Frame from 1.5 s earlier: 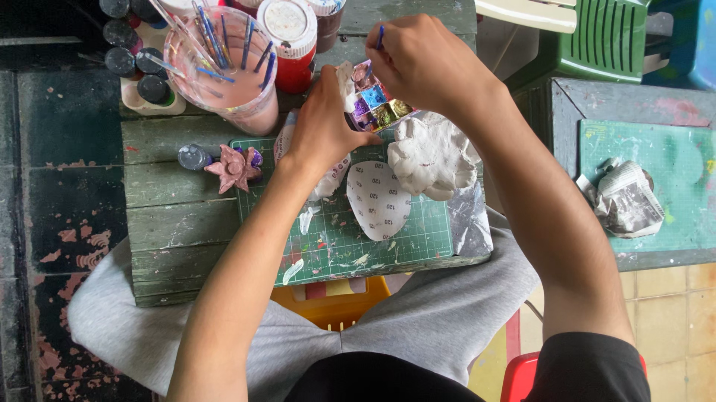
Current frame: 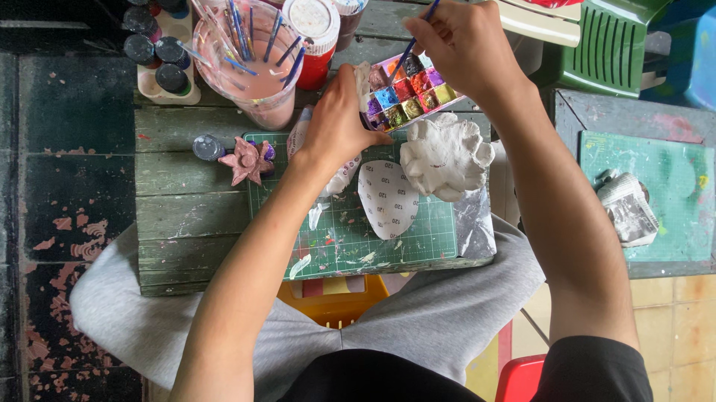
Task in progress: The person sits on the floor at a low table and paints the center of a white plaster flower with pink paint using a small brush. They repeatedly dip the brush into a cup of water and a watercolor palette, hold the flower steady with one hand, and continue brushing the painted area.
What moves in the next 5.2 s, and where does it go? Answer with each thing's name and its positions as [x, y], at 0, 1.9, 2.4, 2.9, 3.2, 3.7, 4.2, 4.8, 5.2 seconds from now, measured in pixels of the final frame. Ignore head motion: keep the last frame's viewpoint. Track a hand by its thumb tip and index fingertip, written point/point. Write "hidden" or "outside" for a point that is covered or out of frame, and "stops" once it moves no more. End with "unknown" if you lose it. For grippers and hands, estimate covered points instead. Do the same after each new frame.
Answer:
blue-handled paintbrush: [413, 41] hidden [416, 40] [408, 47] [405, 51] [432, 52] [405, 38] [434, 79] [427, 63]

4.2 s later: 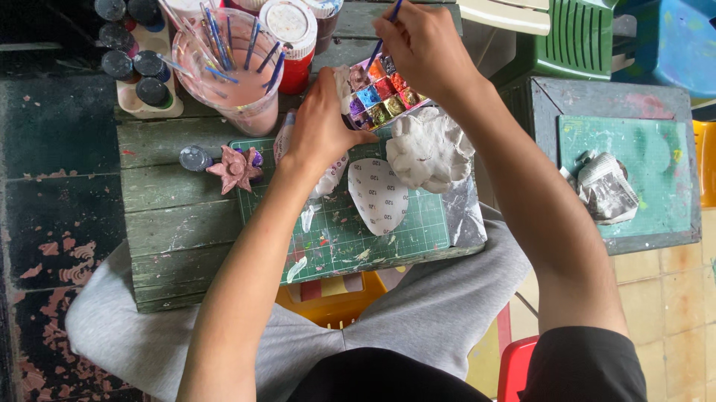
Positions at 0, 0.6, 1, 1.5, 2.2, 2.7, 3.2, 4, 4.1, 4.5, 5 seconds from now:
blue-handled paintbrush: [383, 37] [414, 75] [406, 61] [398, 63] [394, 53] [451, 52] [500, 122] [473, 123] [473, 124] [497, 121] [507, 123]
small crumpled white tissue: [342, 87] [342, 87] [341, 87] [340, 87] [340, 86] [336, 87] [327, 90] [351, 124] [349, 125] [356, 119] [350, 117]
left hand: [378, 136]/[340, 71] [378, 137]/[338, 70] [377, 136]/[337, 67] [375, 137]/[336, 70] [377, 137]/[338, 72] [375, 137]/[329, 65] [359, 135]/[317, 62] [381, 147]/[360, 114] [380, 147]/[360, 114] [386, 142]/[367, 110] [385, 146]/[361, 104]
right hand: [368, 24]/[381, 30] [412, 77]/[409, 71] [405, 63]/[402, 56] [392, 64]/[387, 57] [387, 46]/[387, 40] [471, 19]/[452, 41] [528, 107]/[511, 112] [491, 108]/[477, 117] [492, 108]/[478, 116] [520, 105]/[503, 111] [544, 105]/[518, 118]

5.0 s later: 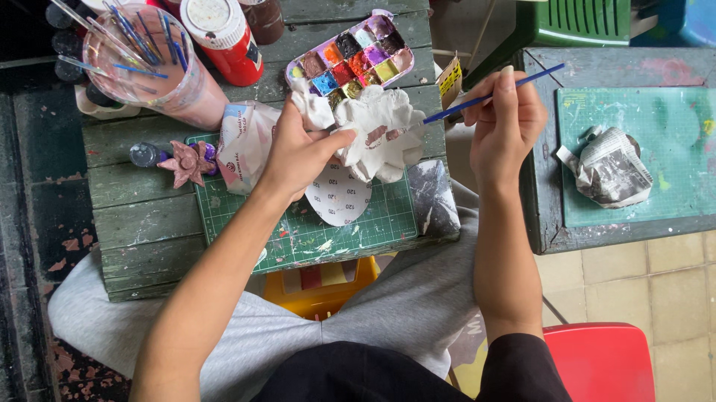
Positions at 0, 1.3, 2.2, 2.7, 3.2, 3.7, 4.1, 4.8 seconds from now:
blue-handled paintbrush: [475, 102] [401, 116] [393, 123] [358, 238] [357, 224] [361, 216] [366, 228] [351, 243]
white plaster flower: [379, 134] [315, 195] [287, 198] [294, 212] [294, 214] [301, 223] stops
left hand: [349, 134]/[325, 92] [240, 234]/[307, 158] [219, 196]/[298, 172] [234, 204]/[305, 188] [245, 222]/[305, 198] [253, 235]/[312, 207] [250, 233]/[314, 205] [245, 234]/[312, 207]
right hand: [512, 79]/[488, 95] [437, 156]/[416, 137] [431, 165]/[413, 144] [365, 235]/[359, 233] [366, 221]/[365, 218] [369, 207]/[368, 204] [380, 217]/[377, 214] [363, 232]/[362, 230]

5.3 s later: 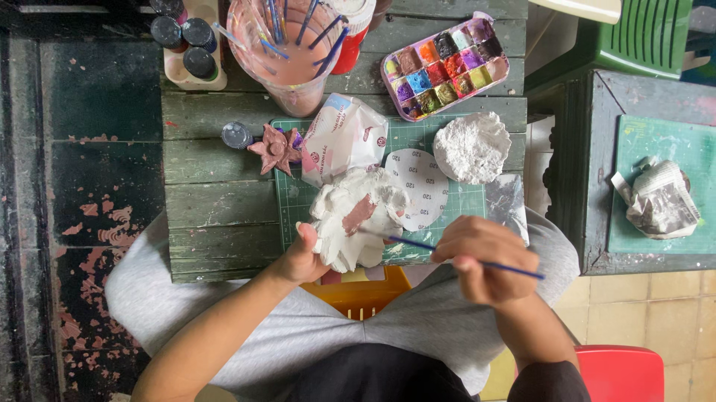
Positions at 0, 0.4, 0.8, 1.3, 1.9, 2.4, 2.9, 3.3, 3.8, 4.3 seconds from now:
blue-handled paintbrush: [450, 254] [444, 243] [453, 232] [437, 256] [366, 303] [356, 326] [355, 326] [347, 332] [351, 338] [340, 330]
white plaster flower: [359, 218] [356, 218] [354, 216] [357, 217] [353, 243] [347, 234] [352, 227] [351, 222] [349, 216] [350, 212]
left hand: [301, 228]/[361, 205] [301, 227]/[361, 205] [298, 224]/[359, 202] [301, 228]/[360, 202] [272, 251]/[361, 217] [265, 243]/[351, 206] [275, 234]/[349, 208] [278, 225]/[350, 199] [282, 215]/[355, 189] [284, 210]/[349, 187]
right hand: [459, 239]/[457, 236] [455, 239]/[453, 238] [454, 240]/[447, 236] [447, 247]/[444, 243] [371, 345]/[374, 344] [386, 346]/[403, 364] [366, 348]/[403, 373] [352, 353]/[388, 373] [389, 356]/[420, 382] [363, 375]/[365, 389]

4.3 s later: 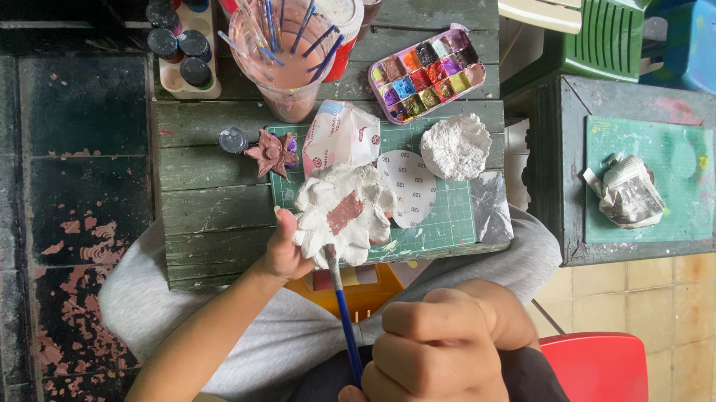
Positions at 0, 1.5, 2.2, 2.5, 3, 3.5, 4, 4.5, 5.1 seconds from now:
blue-handled paintbrush: [346, 318] [414, 210] [417, 199] [402, 223] [397, 223] [463, 91] [426, 73] [434, 63] [409, 196]
white plaster flower: [343, 213] [338, 196] [337, 192] [336, 191] [334, 190] [331, 192] [332, 191] [335, 191] [338, 193]
left hand: [280, 213]/[342, 189] [294, 193]/[340, 170] [293, 181]/[334, 163] [290, 181]/[333, 164] [288, 181]/[330, 163] [285, 179]/[324, 161] [288, 178]/[328, 160] [293, 177]/[335, 160] [294, 179]/[332, 163]
right hand: [370, 360]/[373, 372] [430, 209]/[425, 205] [425, 201]/[424, 199] [406, 222]/[404, 219] [402, 217]/[403, 215] [469, 95]/[468, 91] [421, 74]/[425, 69] [436, 58]/[436, 61] [426, 196]/[419, 194]

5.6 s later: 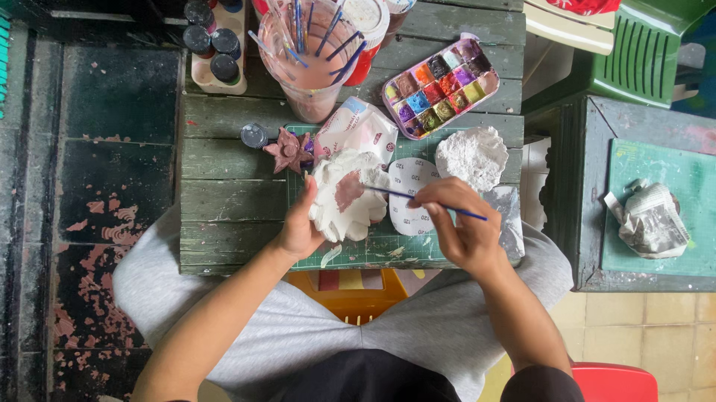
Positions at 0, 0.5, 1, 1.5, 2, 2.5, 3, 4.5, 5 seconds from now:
blue-handled paintbrush: [423, 201] [425, 184] [418, 219] [410, 221] [380, 232] [385, 238] [422, 177] [425, 189] [407, 220]
right hand: [431, 200]/[429, 196] [434, 186]/[429, 181] [433, 221]/[428, 213] [415, 224]/[405, 217] [397, 238]/[385, 225] [403, 243]/[394, 231] [434, 178]/[423, 171] [426, 199]/[424, 196] [410, 223]/[408, 217]

